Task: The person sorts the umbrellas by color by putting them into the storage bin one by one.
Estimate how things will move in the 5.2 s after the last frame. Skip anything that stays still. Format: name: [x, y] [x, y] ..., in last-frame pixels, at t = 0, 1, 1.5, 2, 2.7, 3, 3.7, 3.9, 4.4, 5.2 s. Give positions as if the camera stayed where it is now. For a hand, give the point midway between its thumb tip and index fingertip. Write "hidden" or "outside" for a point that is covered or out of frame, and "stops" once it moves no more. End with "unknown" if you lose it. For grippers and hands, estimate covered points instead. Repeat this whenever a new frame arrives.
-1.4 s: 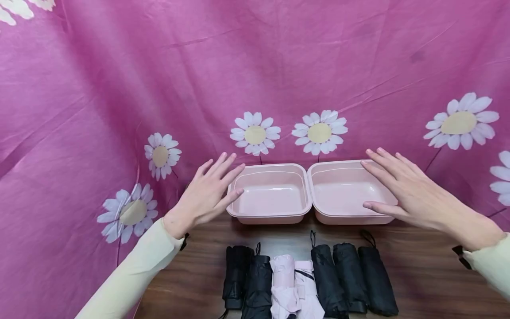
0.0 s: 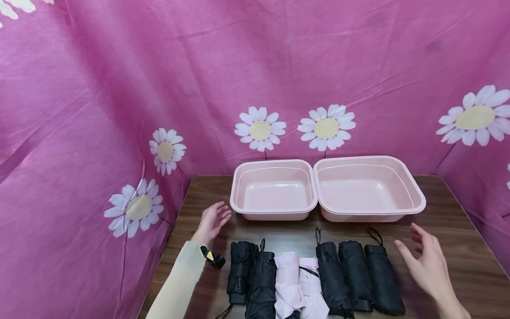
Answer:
black folded umbrella: [385, 279] [382, 277] [382, 277] [383, 275] [384, 274] [385, 273] [395, 270] [401, 268] [417, 260] [405, 228]
right hand: [416, 234] [388, 265] [387, 269] [388, 270] [388, 274] [391, 274] [407, 266] [414, 265] [434, 257] [426, 232]

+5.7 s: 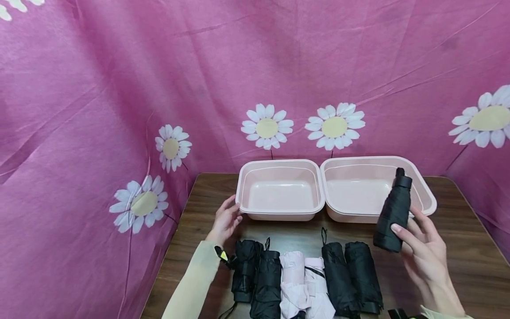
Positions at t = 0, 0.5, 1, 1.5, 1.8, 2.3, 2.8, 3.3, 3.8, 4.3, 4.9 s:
black folded umbrella: [394, 214] [363, 199] [340, 192] [326, 189] [322, 186] [314, 184] [312, 182] [309, 182] [297, 195] stops
right hand: [412, 218] [379, 202] [354, 194] [338, 190] [333, 185] [324, 182] [321, 180] [317, 181] [330, 181] [358, 177] [388, 187]

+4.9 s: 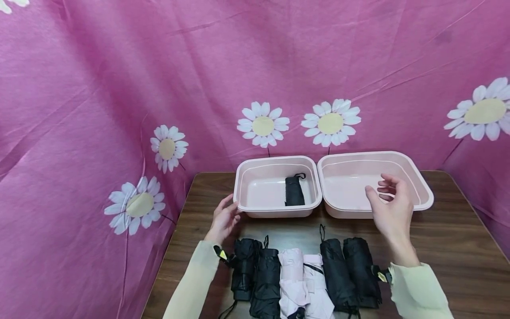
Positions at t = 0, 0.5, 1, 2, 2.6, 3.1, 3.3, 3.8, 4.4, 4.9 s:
black folded umbrella: [362, 272] [362, 272] [361, 270] [361, 270] [360, 271] [363, 269] [363, 267] [365, 263] [364, 250] [361, 234]
right hand: [385, 182] [385, 216] [374, 257] [368, 262] [369, 262] [371, 261] [372, 258] [376, 249] [379, 237] [376, 223]

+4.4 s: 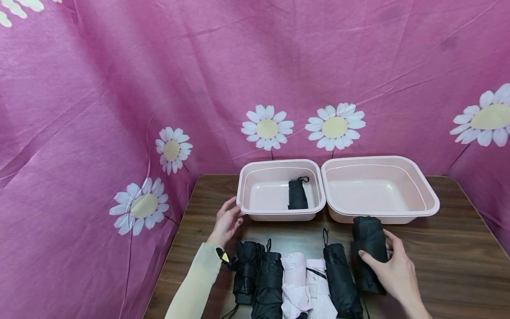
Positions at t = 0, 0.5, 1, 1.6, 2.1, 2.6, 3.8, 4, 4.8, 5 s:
black folded umbrella: [370, 254] [367, 238] [357, 222] [343, 211] [331, 201] [318, 193] [293, 181] [290, 180] [280, 188] [279, 194]
right hand: [383, 242] [381, 227] [372, 214] [358, 204] [345, 195] [331, 187] [304, 174] [301, 174] [302, 179] [307, 180]

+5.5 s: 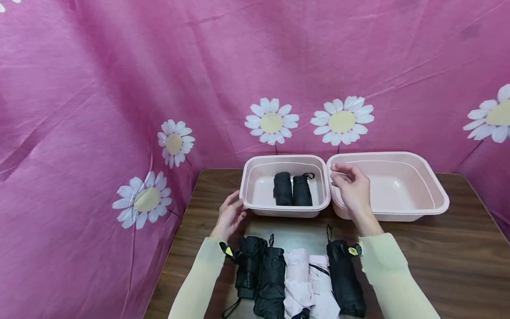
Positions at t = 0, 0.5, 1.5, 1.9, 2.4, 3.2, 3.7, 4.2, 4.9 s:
black folded umbrella: [346, 277] [346, 277] [345, 276] [344, 275] [344, 276] [345, 273] [347, 264] [349, 256] [350, 239]
right hand: [340, 170] [351, 199] [353, 269] [350, 270] [350, 270] [353, 268] [357, 261] [359, 251] [358, 236]

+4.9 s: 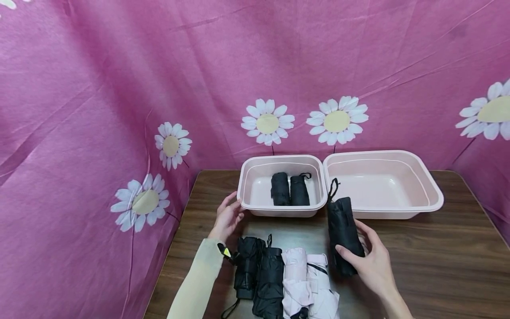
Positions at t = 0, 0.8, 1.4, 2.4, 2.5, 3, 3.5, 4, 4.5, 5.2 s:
black folded umbrella: [344, 236] [334, 221] [321, 201] [298, 183] [296, 182] [282, 182] [273, 180] [271, 178] [260, 190] [260, 190]
right hand: [354, 234] [345, 220] [333, 199] [308, 182] [305, 181] [294, 179] [283, 177] [282, 175] [294, 178] [328, 167]

